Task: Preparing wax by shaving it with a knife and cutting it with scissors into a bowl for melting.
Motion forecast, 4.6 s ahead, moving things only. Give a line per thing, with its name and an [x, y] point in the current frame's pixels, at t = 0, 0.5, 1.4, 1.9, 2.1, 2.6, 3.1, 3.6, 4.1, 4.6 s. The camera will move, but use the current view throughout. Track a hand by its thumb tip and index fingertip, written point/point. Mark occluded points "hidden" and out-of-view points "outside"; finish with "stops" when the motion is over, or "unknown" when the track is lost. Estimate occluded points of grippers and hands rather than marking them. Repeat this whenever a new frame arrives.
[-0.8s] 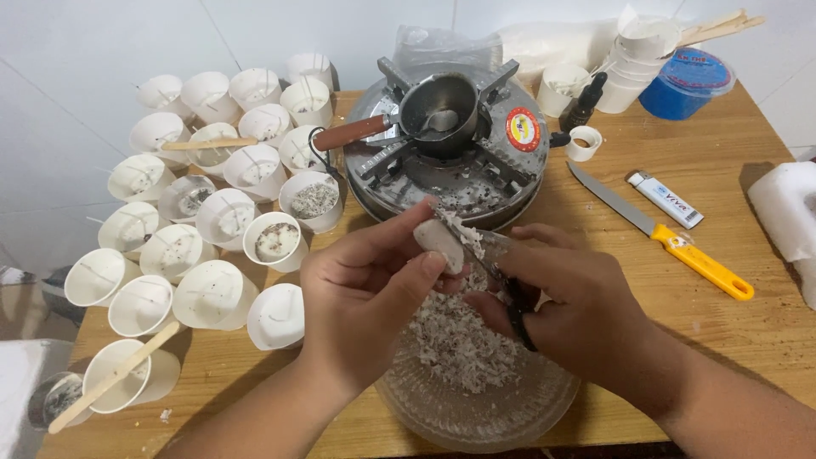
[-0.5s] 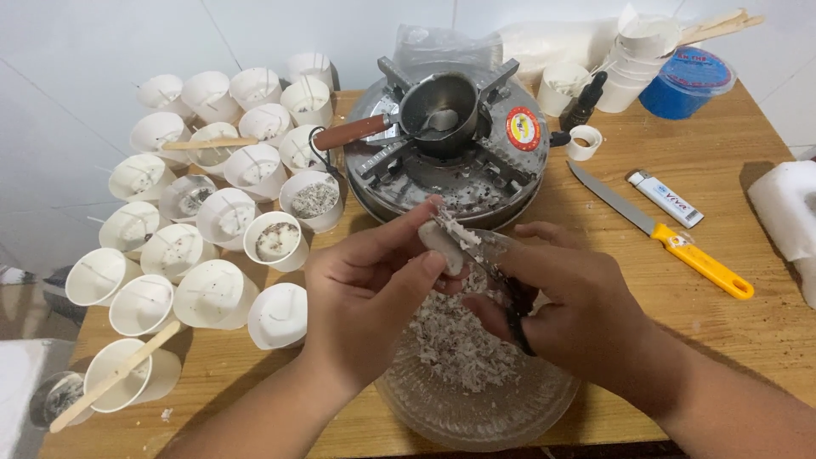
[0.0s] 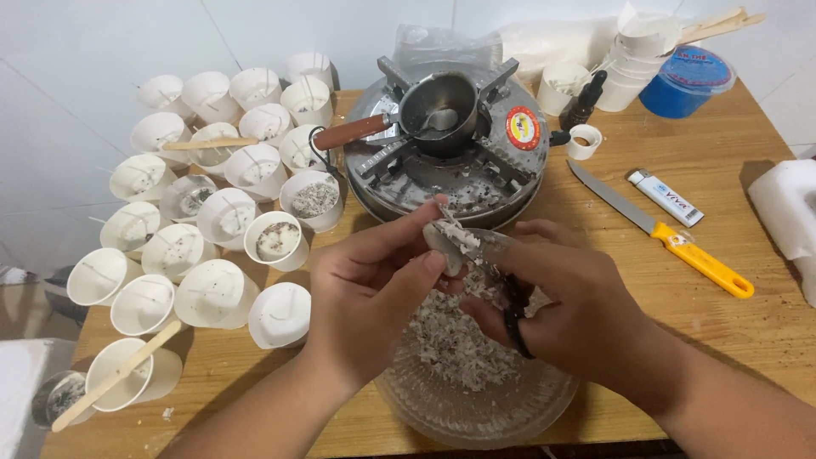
left hand: [438, 258]/[441, 205] [440, 256]/[436, 197] [441, 251]/[445, 209] [436, 250]/[444, 218] [436, 248]/[451, 226] [445, 254]/[458, 242] [450, 258]/[463, 239] [450, 257]/[462, 243] [454, 261]/[467, 247] [457, 260]/[459, 279]
right hand: [462, 301]/[461, 251] [467, 290]/[492, 282] [463, 290]/[490, 282] [461, 294]/[465, 253] [462, 299]/[466, 254] [459, 302]/[468, 267] [459, 302]/[475, 280] [459, 300]/[460, 250] [457, 305]/[460, 258] [457, 307]/[461, 259]

